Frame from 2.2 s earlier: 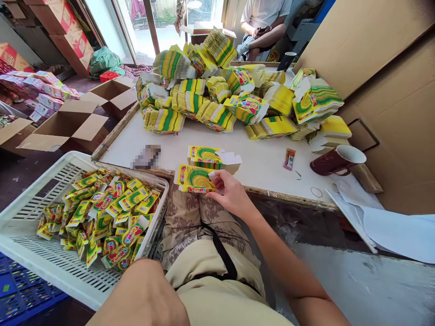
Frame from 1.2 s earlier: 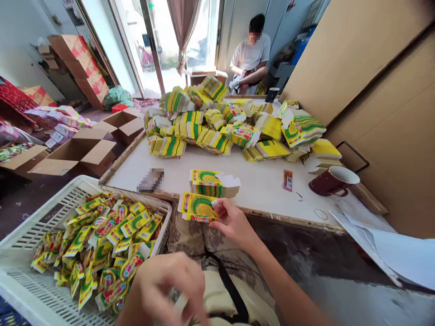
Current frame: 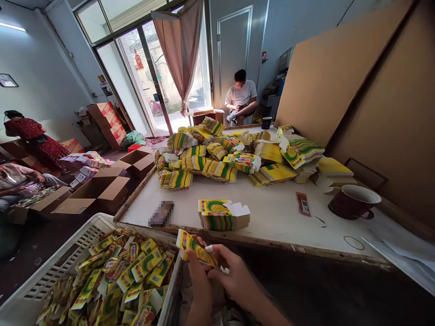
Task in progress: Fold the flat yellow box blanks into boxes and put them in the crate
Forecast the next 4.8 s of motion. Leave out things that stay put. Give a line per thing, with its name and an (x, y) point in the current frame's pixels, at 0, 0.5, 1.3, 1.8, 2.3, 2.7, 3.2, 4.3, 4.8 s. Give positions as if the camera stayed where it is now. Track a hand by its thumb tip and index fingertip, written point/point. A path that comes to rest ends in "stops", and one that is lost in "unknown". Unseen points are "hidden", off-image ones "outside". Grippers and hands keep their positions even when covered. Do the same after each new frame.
yellow box blank: (197, 250) (206, 249) (223, 253) (227, 267) (218, 254) (216, 251) hidden hidden hidden
yellow box blank: (217, 206) (217, 206) (217, 206) (217, 206) (217, 206) (217, 206) (216, 207) (195, 238) (202, 243)
left hand: (188, 244)/(198, 237) (196, 244)/(199, 245) (229, 273)/(221, 243) (234, 276)/(228, 251) (220, 268)/(214, 248) (219, 264)/(213, 244) (176, 255)/(168, 242) (186, 232)/(199, 226) (198, 239)/(207, 235)
right hand: (212, 274)/(206, 255) (216, 251)/(217, 261) (233, 247)/(232, 224) (226, 260)/(217, 238) (229, 261)/(218, 245) (221, 261)/(218, 247) (225, 213)/(222, 205) (206, 251)/(213, 241) (209, 253)/(214, 235)

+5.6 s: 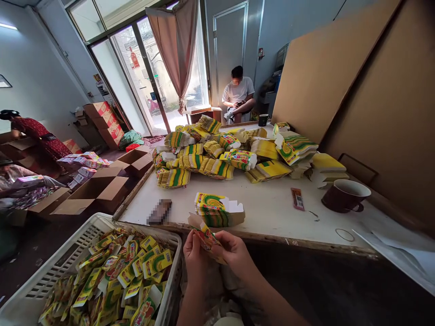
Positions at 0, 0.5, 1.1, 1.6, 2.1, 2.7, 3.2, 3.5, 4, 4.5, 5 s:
yellow box blank: (207, 241) (207, 240) (215, 241) (225, 252) (216, 255) (214, 244) hidden hidden hidden hidden hidden
yellow box blank: (213, 201) (213, 201) (213, 201) (213, 201) (213, 201) (213, 201) (212, 201) (212, 200) (192, 242) (197, 243) (204, 241)
left hand: (195, 233)/(198, 231) (199, 235)/(202, 234) (190, 252)/(191, 225) (227, 267)/(220, 235) (220, 263)/(214, 238) (216, 259)/(213, 237) (165, 252)/(155, 241) (200, 251)/(196, 238) (179, 235)/(185, 229) unknown
right hand: (210, 246)/(210, 243) (209, 247)/(210, 246) (228, 243)/(220, 244) (222, 240)/(217, 226) (218, 256)/(207, 240) (218, 254)/(213, 242) (222, 210)/(219, 201) (224, 212)/(219, 200) (202, 268)/(198, 240) (203, 259)/(203, 248) (205, 250)/(213, 249)

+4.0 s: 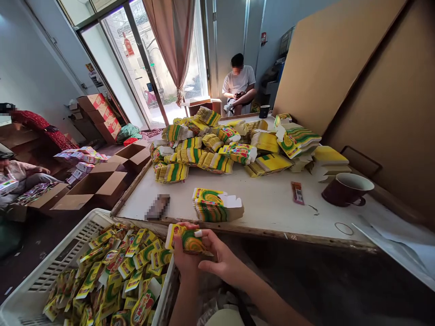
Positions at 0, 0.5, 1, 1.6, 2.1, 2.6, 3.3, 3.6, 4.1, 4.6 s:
yellow box blank: (188, 240) (194, 242) (200, 239) (204, 243) (219, 253) (212, 254) (213, 247) (158, 246) (131, 272) (131, 272)
yellow box blank: (211, 197) (211, 197) (211, 197) (211, 197) (211, 197) (211, 197) (211, 197) (211, 197) (210, 194) (183, 243)
right hand: (199, 266)/(195, 238) (200, 257)/(200, 246) (202, 249)/(210, 246) (218, 244)/(217, 247) (219, 240)/(219, 218) (210, 260)/(203, 236) (216, 260)/(210, 252) (212, 221)/(211, 204) (220, 204)/(218, 196) (197, 272)/(194, 245)

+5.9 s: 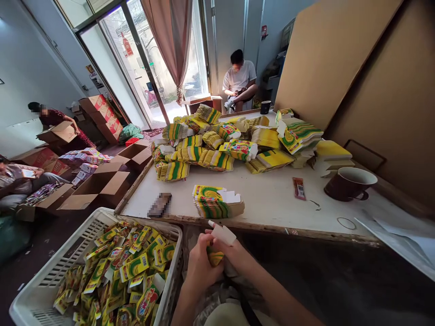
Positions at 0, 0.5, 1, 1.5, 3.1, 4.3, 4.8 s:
yellow box blank: (217, 249) (209, 244) (209, 242) (139, 254) stops
yellow box blank: (211, 193) (211, 193) (211, 193) (211, 193) (192, 240) (216, 249) (207, 244)
left hand: (220, 260)/(215, 239) (212, 253)/(204, 236) (210, 253)/(205, 234) (171, 244)/(166, 236) (181, 239)/(189, 231) (220, 259)/(214, 237) (211, 255)/(204, 238)
right hand: (213, 240)/(205, 224) (215, 252)/(205, 232) (213, 251)/(208, 233) (225, 202)/(221, 195) (197, 262)/(201, 242) (210, 238)/(204, 227) (212, 251)/(202, 238)

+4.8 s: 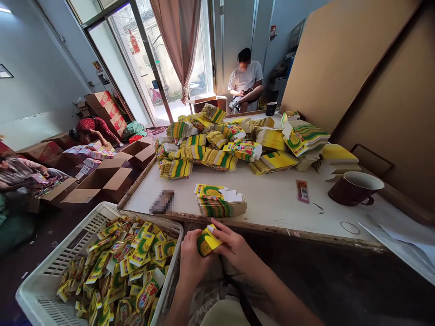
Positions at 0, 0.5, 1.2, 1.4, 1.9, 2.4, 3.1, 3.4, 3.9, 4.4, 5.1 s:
yellow box blank: (213, 192) (213, 192) (213, 192) (209, 192) (189, 224) (203, 237) (217, 242) (212, 237) (208, 242) (189, 233) hidden
left hand: (212, 251)/(205, 235) (214, 249)/(211, 231) (194, 237)/(190, 228) (203, 240)/(200, 230) (177, 219)/(188, 214) (195, 233)/(196, 231) (222, 256)/(210, 226) (217, 254)/(210, 231) (212, 251)/(207, 234) (190, 241)/(183, 227) (198, 236)/(196, 229)
right hand: (213, 247)/(204, 235) (215, 249)/(210, 239) (223, 199)/(218, 189) (223, 199)/(215, 190) (205, 244)/(201, 226) (207, 239)/(204, 238) (210, 232)/(205, 218) (207, 245)/(202, 223) (216, 248)/(204, 236) (206, 235)/(203, 213) (219, 198)/(217, 192)

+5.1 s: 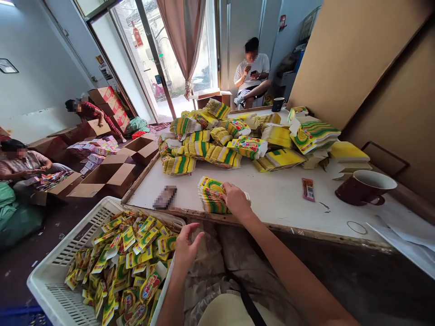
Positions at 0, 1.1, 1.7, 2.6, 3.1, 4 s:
yellow box blank: (215, 187) (195, 223) (208, 234) (212, 236) (209, 235) (157, 233)
left hand: (201, 232)/(198, 225) (189, 226)/(193, 220) (216, 256)/(205, 218) (216, 244)/(205, 224) (215, 245)/(208, 223) (172, 234)/(155, 221)
right hand: (222, 195)/(220, 189) (203, 238)/(204, 227) (212, 239)/(209, 242) (216, 237)/(204, 227) (218, 239)/(213, 242) (218, 197)/(218, 186)

